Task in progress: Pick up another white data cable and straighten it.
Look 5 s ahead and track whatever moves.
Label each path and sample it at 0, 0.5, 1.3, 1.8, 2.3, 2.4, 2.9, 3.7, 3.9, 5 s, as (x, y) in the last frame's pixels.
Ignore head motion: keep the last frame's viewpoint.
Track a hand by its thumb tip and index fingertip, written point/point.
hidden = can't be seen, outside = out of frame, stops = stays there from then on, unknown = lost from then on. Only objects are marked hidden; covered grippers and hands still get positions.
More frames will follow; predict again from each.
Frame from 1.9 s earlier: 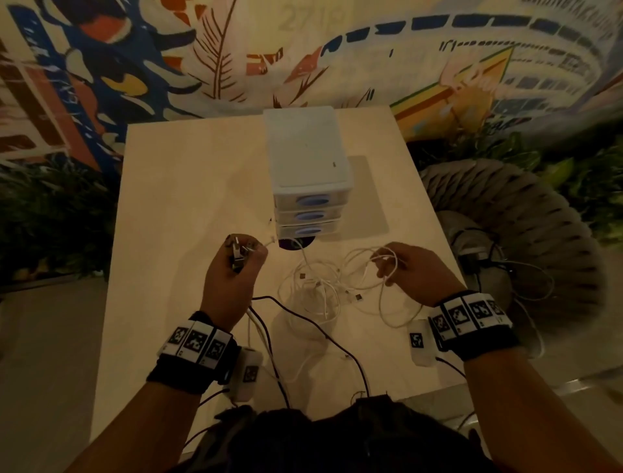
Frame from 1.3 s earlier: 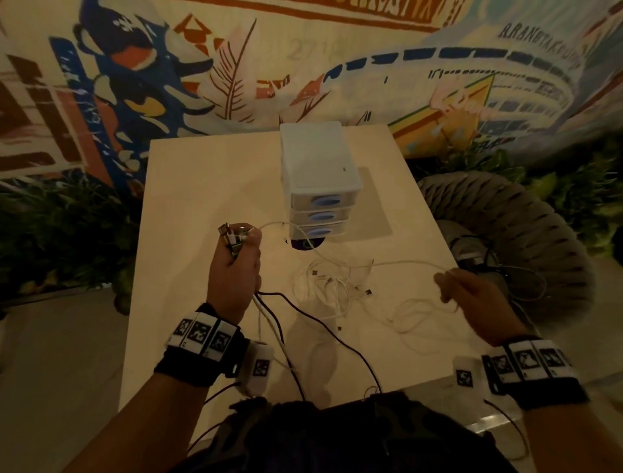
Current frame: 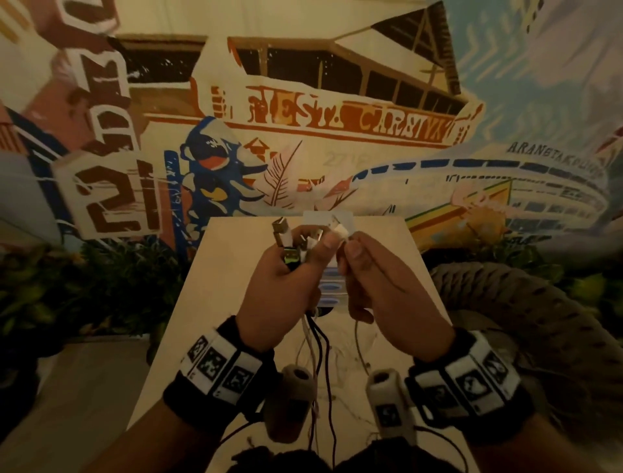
bundle of black and white cables: (314, 327) (326, 318) (312, 268) (310, 302) (327, 332) (322, 330) (318, 301) (322, 331) (317, 334) (300, 381)
left hand: (328, 235)/(338, 248) (317, 224)/(344, 247) (316, 222)/(342, 233) (274, 207)/(295, 197) (297, 226)/(318, 220) (314, 241)/(330, 243) (323, 229)/(344, 241) (291, 259)/(306, 271) (277, 228)/(274, 252) (301, 305)/(286, 324)
right hand: (344, 246)/(337, 275) (321, 264)/(317, 259) (320, 272)/(322, 302) (357, 375)/(384, 399) (386, 460)/outside outside/(386, 430) (285, 307)/(304, 336) (351, 380)/(374, 405) (372, 412)/(400, 438) (381, 395)/(385, 400)

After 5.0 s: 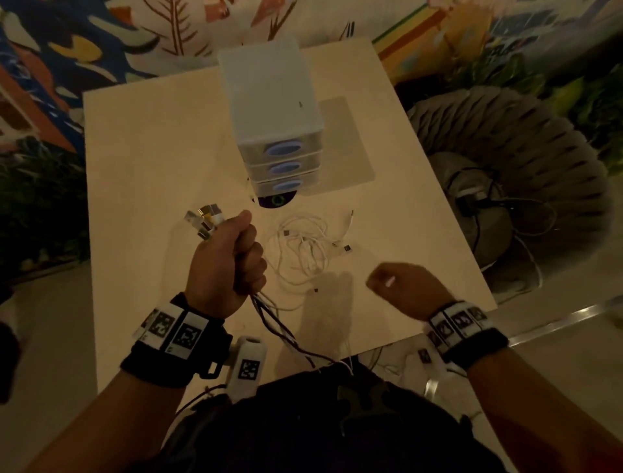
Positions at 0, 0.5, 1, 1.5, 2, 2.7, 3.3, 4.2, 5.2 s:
bundle of black and white cables: (271, 317) (271, 316) (281, 310) (298, 303) (295, 309) (297, 301) (301, 295) (294, 305) (291, 300)
white data cable: (310, 249) (310, 249) (331, 245) (331, 248) (330, 243) (319, 224) (322, 231) (326, 214) (347, 213)
left hand: (247, 215)/(231, 252) (244, 224)/(234, 259) (281, 224)/(290, 249) (316, 237)/(324, 255) (314, 241)/(323, 253) (299, 222)/(307, 226) (324, 225)/(324, 241) (305, 235)/(308, 256) (298, 224)/(299, 251)
right hand: (368, 282)/(372, 284) (344, 256)/(351, 251) (355, 249)/(361, 249) (337, 257)/(344, 255) (344, 220)/(342, 235) (321, 214)/(315, 209) (326, 225)/(322, 215) (351, 192)/(346, 202) (370, 193)/(374, 194)

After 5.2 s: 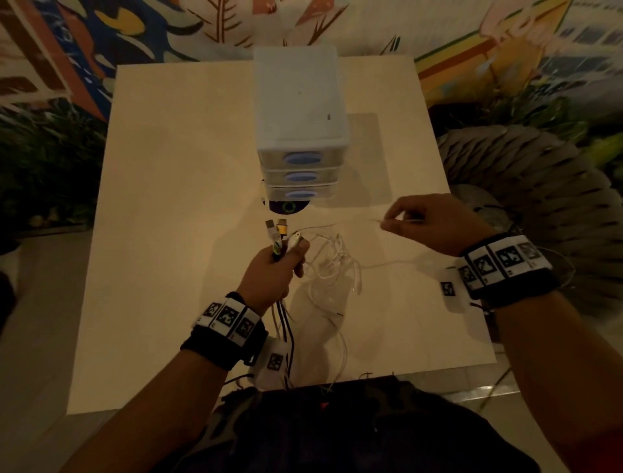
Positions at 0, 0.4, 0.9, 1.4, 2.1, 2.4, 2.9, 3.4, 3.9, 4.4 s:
bundle of black and white cables: (281, 317) (275, 323) (266, 345) (241, 386) (243, 338) (254, 356) (278, 393) (306, 387) (285, 333) (309, 406)
white data cable: (355, 239) (376, 242) (413, 236) (295, 311) (342, 290) (342, 346) (324, 429) hidden hidden hidden
left hand: (304, 239)/(300, 268) (305, 252)/(291, 266) (280, 269)/(300, 266) (261, 266)/(295, 257) (185, 189)/(230, 231) (176, 182)/(225, 238) (302, 248)/(263, 300) (277, 226)/(286, 307) (167, 151)/(173, 246) (313, 229)/(277, 306)
right hand: (383, 223)/(388, 223) (428, 234)/(427, 236) (449, 162)/(432, 166) (305, 268)/(299, 292) (369, 279)/(382, 310) (376, 341)/(392, 361) (373, 444)/(352, 368) (264, 307)/(274, 334) (302, 353)/(341, 375) (389, 425)/(377, 335)

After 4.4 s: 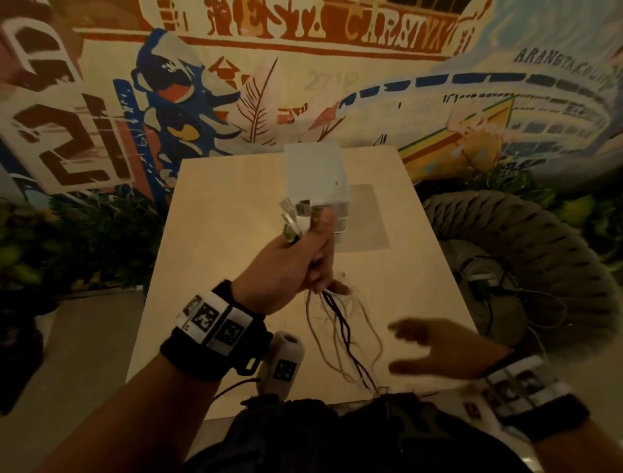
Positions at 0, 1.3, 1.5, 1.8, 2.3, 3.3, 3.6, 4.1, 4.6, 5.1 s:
bundle of black and white cables: (336, 314) (357, 321) (358, 324) (356, 320) (345, 281) (358, 329) (353, 331) (325, 312) (327, 359) (315, 338)
left hand: (335, 214)/(317, 257) (354, 238)/(350, 242) (359, 250)/(371, 251) (353, 230)/(373, 228) (303, 182)/(321, 177) (362, 251)/(334, 267) (355, 276)/(351, 269) (314, 238)/(303, 266) (322, 275)/(299, 293) (312, 276)/(297, 293)
right hand: (393, 377)/(382, 329) (317, 262)/(314, 278) (316, 273)/(317, 277) (315, 268)/(330, 289) (350, 317)/(382, 337) (401, 298)/(390, 267) (306, 237)/(286, 233) (306, 334)/(298, 331) (370, 416)/(379, 436) (378, 311)/(380, 317)

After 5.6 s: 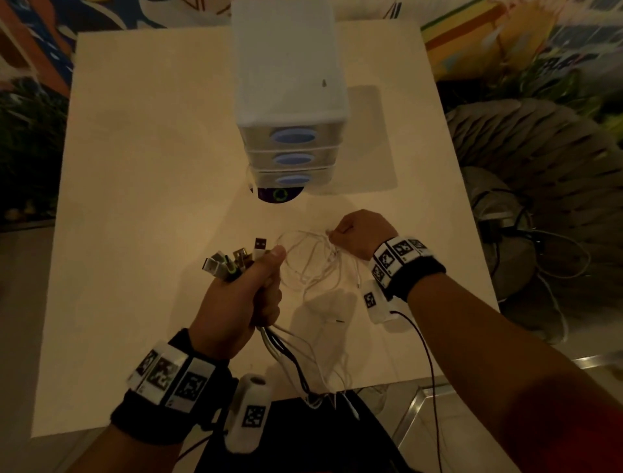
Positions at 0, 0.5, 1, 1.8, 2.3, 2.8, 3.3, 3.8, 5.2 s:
bundle of black and white cables: (277, 346) (285, 332) (292, 313) (297, 320) (287, 314) (292, 318) (276, 319) (270, 323) (232, 330)
white data cable: (310, 258) (327, 230) (326, 239) (327, 236) (317, 237) (317, 245) (312, 251) (312, 258) (299, 311)
thin white data cable: (326, 265) (331, 242) (325, 252) (329, 258) (331, 261) (331, 262) (355, 234) (365, 237) (371, 267)
left hand: (278, 255)/(248, 279) (281, 237)/(259, 267) (287, 227)/(290, 227) (320, 230)/(320, 226) (280, 215)/(271, 243) (283, 217)/(272, 247) (248, 221)/(249, 248) (236, 223)/(236, 254) (164, 198)/(186, 217)
right hand: (328, 234)/(339, 239) (360, 197)/(358, 201) (368, 210)/(365, 211) (320, 195)/(328, 186) (354, 223)/(336, 187) (332, 256)/(338, 268) (378, 246)/(373, 249) (383, 259)/(391, 254) (372, 348)/(373, 365)

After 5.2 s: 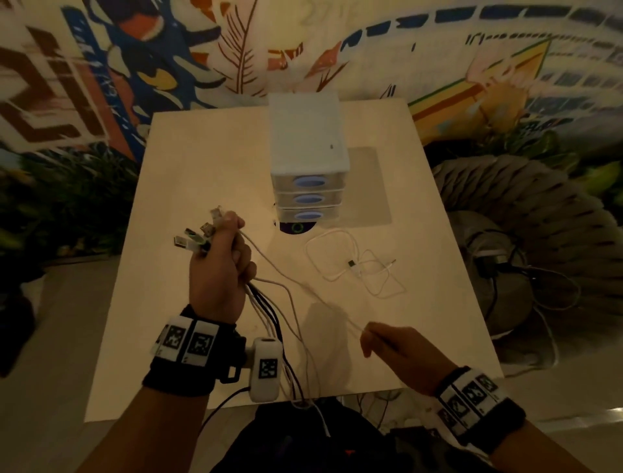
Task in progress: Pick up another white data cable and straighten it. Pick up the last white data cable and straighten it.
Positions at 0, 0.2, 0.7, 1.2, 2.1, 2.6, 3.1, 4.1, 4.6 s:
bundle of black and white cables: (265, 307) (268, 298) (308, 279) (295, 314) (267, 298) (287, 293) (282, 332) (288, 294) (281, 314)
white data cable: (311, 291) (321, 296) (350, 299) (335, 324) (294, 304) (329, 254) (328, 340) hidden hidden
left hand: (228, 216)/(242, 227) (239, 204)/(250, 220) (272, 155)/(282, 208) (307, 158)/(277, 218) (229, 141)/(191, 197) (259, 134)/(221, 181) (319, 177)/(325, 213) (243, 153)/(210, 202) (194, 150)/(175, 214)
right hand: (367, 334)/(369, 353) (385, 360)/(387, 380) (387, 367)/(379, 388) (423, 415)/(397, 320) (265, 324)/(300, 344) (332, 249)/(313, 286) (308, 229)/(288, 245) (294, 325)/(328, 351) (326, 370)/(358, 396)

